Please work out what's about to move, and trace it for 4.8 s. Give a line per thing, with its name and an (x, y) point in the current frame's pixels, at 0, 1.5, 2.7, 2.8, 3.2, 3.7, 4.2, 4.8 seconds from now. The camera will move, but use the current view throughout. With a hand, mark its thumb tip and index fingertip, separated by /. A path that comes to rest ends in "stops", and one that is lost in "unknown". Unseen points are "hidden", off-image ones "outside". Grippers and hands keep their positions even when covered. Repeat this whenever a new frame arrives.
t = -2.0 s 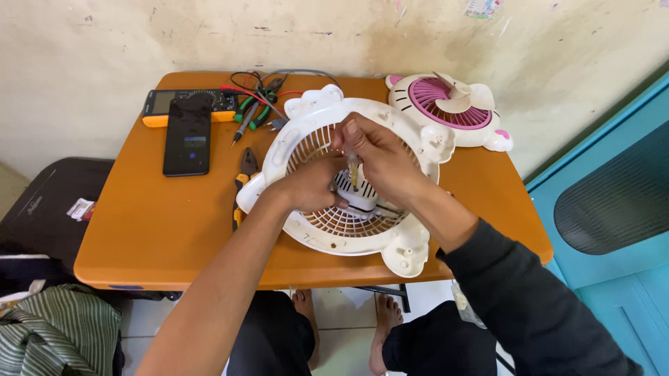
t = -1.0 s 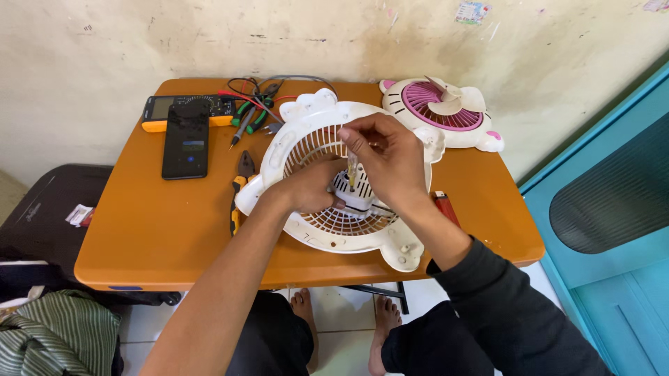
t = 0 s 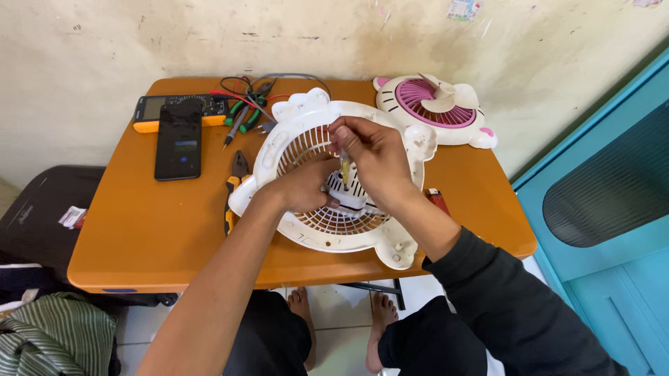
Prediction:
left hand: (335, 208)/(343, 169) (335, 210)/(350, 163) (354, 189)/(357, 179) (350, 191)/(350, 182) (353, 194)/(347, 183) (352, 184)/(360, 176) (358, 186)/(341, 173) (354, 178)/(364, 170)
right hand: (339, 133)/(330, 135) (345, 151)/(348, 137) (355, 147)/(343, 136) (349, 151)/(339, 138) (351, 151)/(344, 137) (348, 150)/(344, 136) (353, 153)/(338, 147) (354, 146)/(351, 133)

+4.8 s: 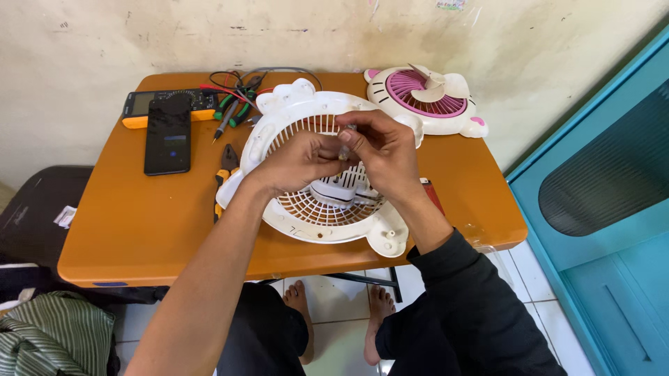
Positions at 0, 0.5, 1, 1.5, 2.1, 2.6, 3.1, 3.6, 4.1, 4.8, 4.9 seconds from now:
left hand: (345, 167)/(355, 159) (353, 174)/(343, 160) (349, 166)/(356, 160) (347, 171)/(345, 154) (355, 167)/(351, 148) (347, 165)/(343, 154) (350, 162)/(340, 149) (350, 171)/(346, 156) (340, 169)/(334, 153) (343, 174)/(338, 161) (349, 175)/(343, 144)
right hand: (344, 135)/(341, 122) (333, 141)/(330, 124) (350, 133)/(341, 125) (337, 141)/(333, 125) (341, 136)/(330, 129) (351, 139)/(330, 128) (327, 82)/(319, 129) (327, 87)/(332, 128) (299, 83)/(308, 121) (313, 80)/(311, 118) (301, 90)/(308, 130)

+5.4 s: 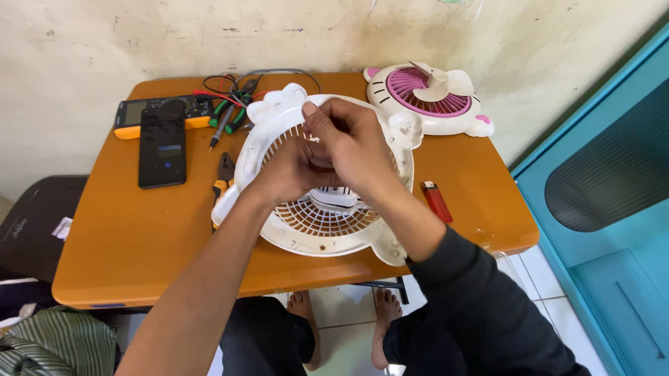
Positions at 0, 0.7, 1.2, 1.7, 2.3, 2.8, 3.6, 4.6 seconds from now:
clear-handled screwdriver: (334, 160) (338, 155) (342, 165) (343, 167) (339, 165) (332, 165) (336, 168) (331, 178)
left hand: (337, 183)/(344, 170) (339, 179)/(337, 167) (340, 183)/(338, 168) (346, 188)/(343, 166) (346, 189)/(343, 170) (336, 180)/(348, 168) (326, 219)/(339, 162) (324, 221)/(333, 186)
right hand: (306, 105)/(308, 132) (321, 97)/(315, 138) (313, 115)/(340, 153) (306, 108)/(334, 155) (296, 118)/(320, 153) (315, 101)/(314, 133) (336, 114)/(333, 148) (333, 118)/(339, 156)

